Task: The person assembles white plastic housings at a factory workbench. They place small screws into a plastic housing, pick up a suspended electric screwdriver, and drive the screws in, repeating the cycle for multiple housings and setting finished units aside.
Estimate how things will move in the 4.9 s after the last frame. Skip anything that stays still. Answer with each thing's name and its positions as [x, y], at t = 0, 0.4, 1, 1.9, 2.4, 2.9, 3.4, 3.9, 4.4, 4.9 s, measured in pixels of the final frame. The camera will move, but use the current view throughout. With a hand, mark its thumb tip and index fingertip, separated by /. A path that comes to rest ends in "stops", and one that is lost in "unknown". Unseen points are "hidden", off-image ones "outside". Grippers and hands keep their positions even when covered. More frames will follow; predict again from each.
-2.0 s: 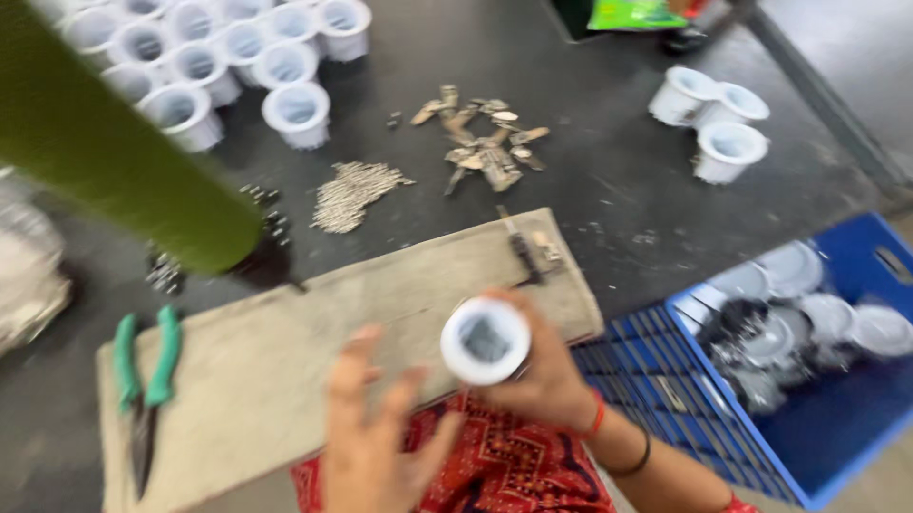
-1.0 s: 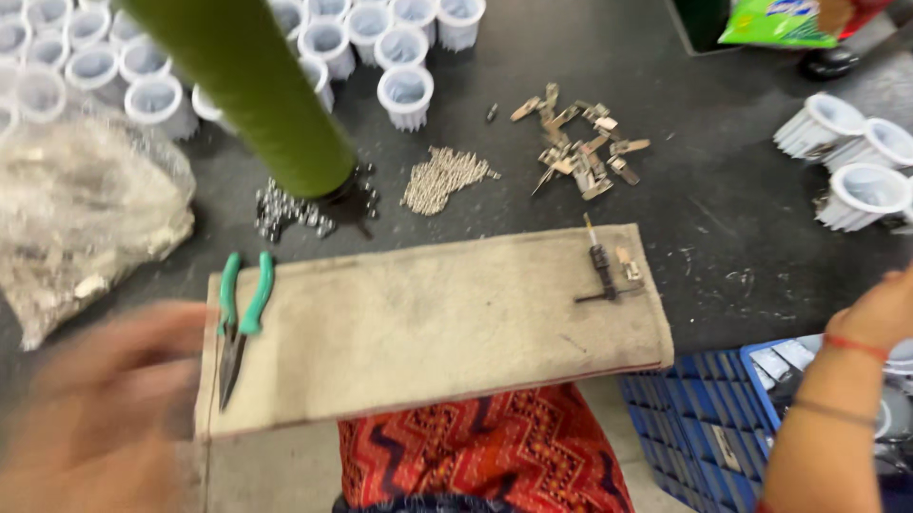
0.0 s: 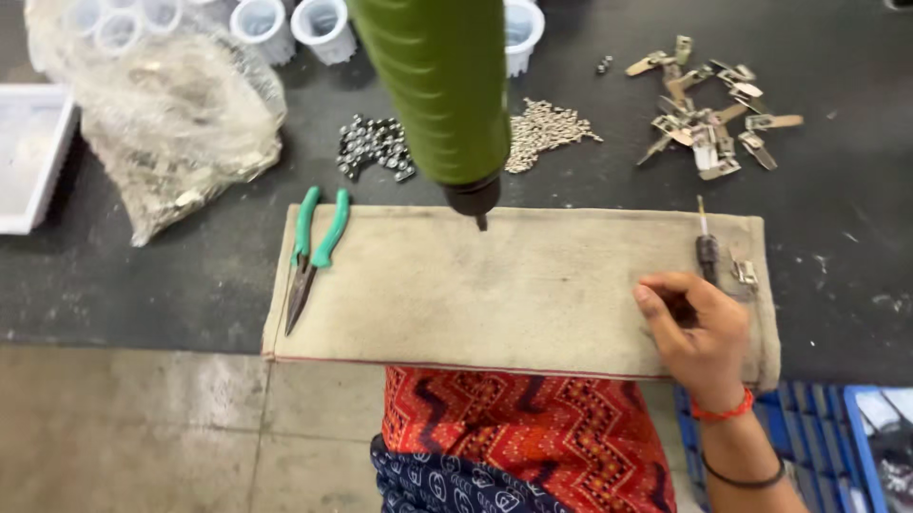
white plastic housing: [324, 29] [324, 29] [318, 31] [462, 266] [486, 262] [494, 264] stops
green electric screwdriver: [439, 86] [439, 86] [439, 86] [439, 86] outside [713, 74] [690, 79] [672, 64] [648, 100] [703, 81]
left hand: [161, 199]/[152, 171] [67, 135]/[52, 101] [345, 60]/[333, 34] [448, 287]/[441, 229] [512, 284]/[464, 235] [516, 287]/[469, 232] [489, 297]/[469, 238] [434, 180]/[427, 177] [420, 174]/[419, 163] [477, 248]/[474, 236]
right hand: [643, 290]/[646, 284] [643, 291]/[648, 285] [635, 295]/[643, 290] [686, 228]/[682, 225] [478, 3]/outside [518, 169]/[538, 134] [498, 177]/[527, 144] [499, 155]/[527, 122] [469, 175]/[499, 142] [529, 145]/[556, 112]

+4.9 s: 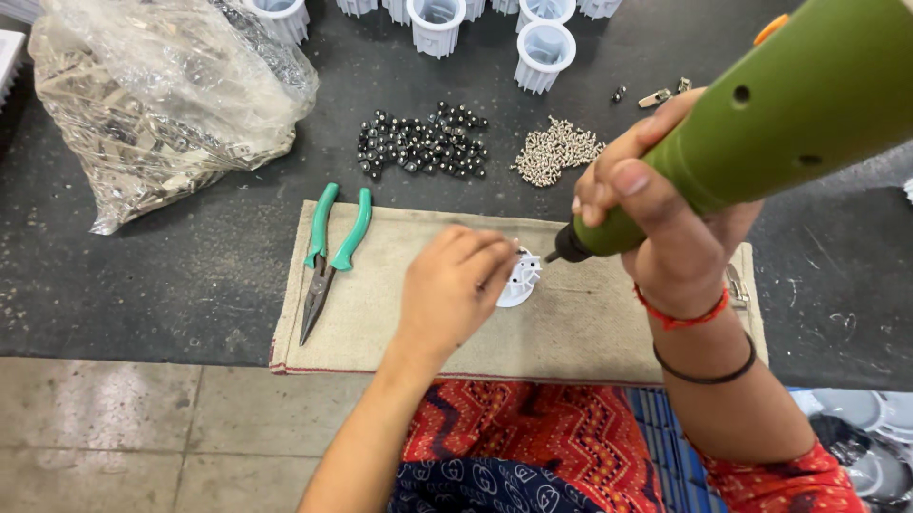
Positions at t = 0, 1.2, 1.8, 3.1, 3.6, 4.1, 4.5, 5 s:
green electric screwdriver: [763, 128] [758, 145] [762, 165] [753, 142] [757, 149] [705, 67] [784, 68] [751, 150]
left hand: [507, 257]/[508, 246] [508, 276]/[512, 266] [511, 280]/[514, 269] [537, 299]/[510, 237] [541, 301]/[512, 235] [538, 297]/[509, 235] [500, 310]/[499, 234] [531, 314]/[515, 261]
right hand: [627, 169]/[651, 141] [608, 181]/[634, 156] [592, 192]/[626, 167] [625, 170]/[643, 146] [605, 175]/[627, 146] [580, 145]/[597, 120] [676, 139]/[687, 113] [621, 207]/[639, 175]

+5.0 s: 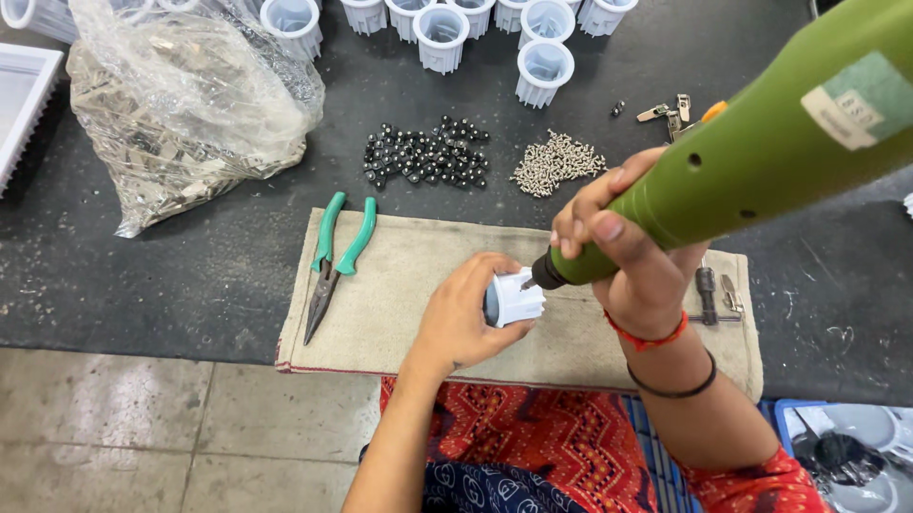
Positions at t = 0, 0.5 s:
green electric screwdriver: [749, 164] [717, 146]
right hand: [604, 219]/[623, 189] [544, 240]/[569, 216]

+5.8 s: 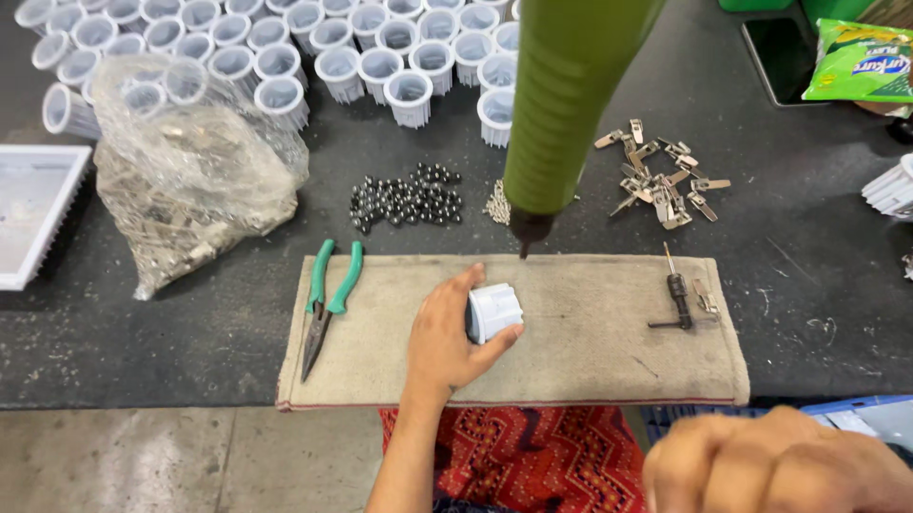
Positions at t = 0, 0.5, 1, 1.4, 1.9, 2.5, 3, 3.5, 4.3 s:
flat metal clip: hidden hidden hidden [623, 205] [554, 290] [513, 298] [493, 316] [491, 316] [505, 317]
left hand: [515, 327]/[478, 269] [510, 337]/[478, 276] [504, 337]/[472, 273] [514, 345]/[470, 272] [532, 343]/[466, 272] [517, 342]/[469, 273] [513, 345]/[469, 273] [508, 336]/[486, 279] [522, 323]/[493, 276]
right hand: outside [550, 425]/[567, 356] [692, 375]/[696, 362] [633, 202]/[620, 192] [577, 317]/[563, 296] [532, 323]/[532, 301] [504, 336]/[499, 319] [500, 332]/[496, 318] [541, 220]/[531, 190]

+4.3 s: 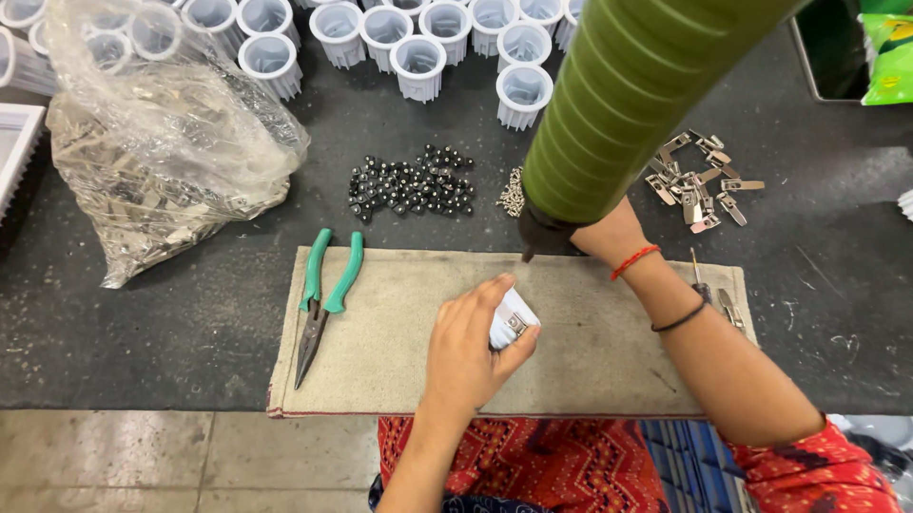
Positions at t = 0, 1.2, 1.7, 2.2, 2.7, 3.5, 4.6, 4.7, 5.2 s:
white plastic housing: [511, 319] [499, 324] [500, 326] [515, 315] [515, 316] [514, 317] [522, 316] [519, 318] [496, 372]
green electric screwdriver: [635, 100] [635, 100] [635, 100] [635, 100] [758, 156] [746, 264] [719, 238] [724, 210] [782, 181]
tiny silver screw: hidden [509, 303] [511, 316] [520, 318] [521, 319] [523, 316] [526, 320] [526, 317] hidden
left hand: [533, 330]/[506, 279] [528, 338]/[502, 280] [525, 335]/[507, 281] [537, 322]/[507, 277] [537, 321]/[507, 276] [540, 323]/[509, 275] [545, 326]/[514, 275] [541, 325]/[511, 276] [524, 387]/[469, 324]
right hand: [553, 212]/[545, 179] [524, 334]/[522, 321] [523, 320]/[525, 308] [590, 224]/[584, 181] [613, 196]/[639, 162] [625, 271]/[658, 240] [593, 268]/[623, 233] [586, 261]/[612, 223] [628, 255]/[655, 216]

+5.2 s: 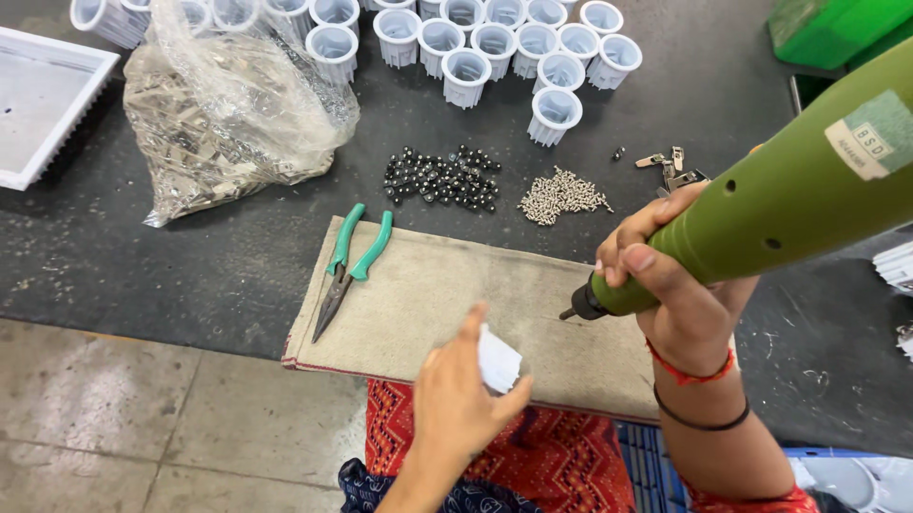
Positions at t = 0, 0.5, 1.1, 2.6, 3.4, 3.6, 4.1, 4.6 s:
white plastic housing: [496, 361] [521, 319] [527, 323] [505, 306] [512, 313] stops
green electric screwdriver: [778, 200] [779, 241] [738, 244] [695, 126] stops
flat metal clip: hidden hidden hidden [619, 193] [535, 299] [513, 304] stops
left hand: [521, 379]/[477, 313] [539, 337]/[507, 277] [546, 340]/[517, 280] [524, 320]/[495, 259] [533, 330]/[501, 267] [529, 333]/[500, 267] [534, 338]/[514, 272] [527, 322]/[512, 272]
right hand: [640, 252]/[668, 221] [626, 267]/[657, 235] [612, 268]/[638, 244] [625, 204]/[630, 193] [549, 329]/[553, 303] [522, 331]/[526, 306] [522, 325]/[524, 309] [612, 213]/[614, 207]

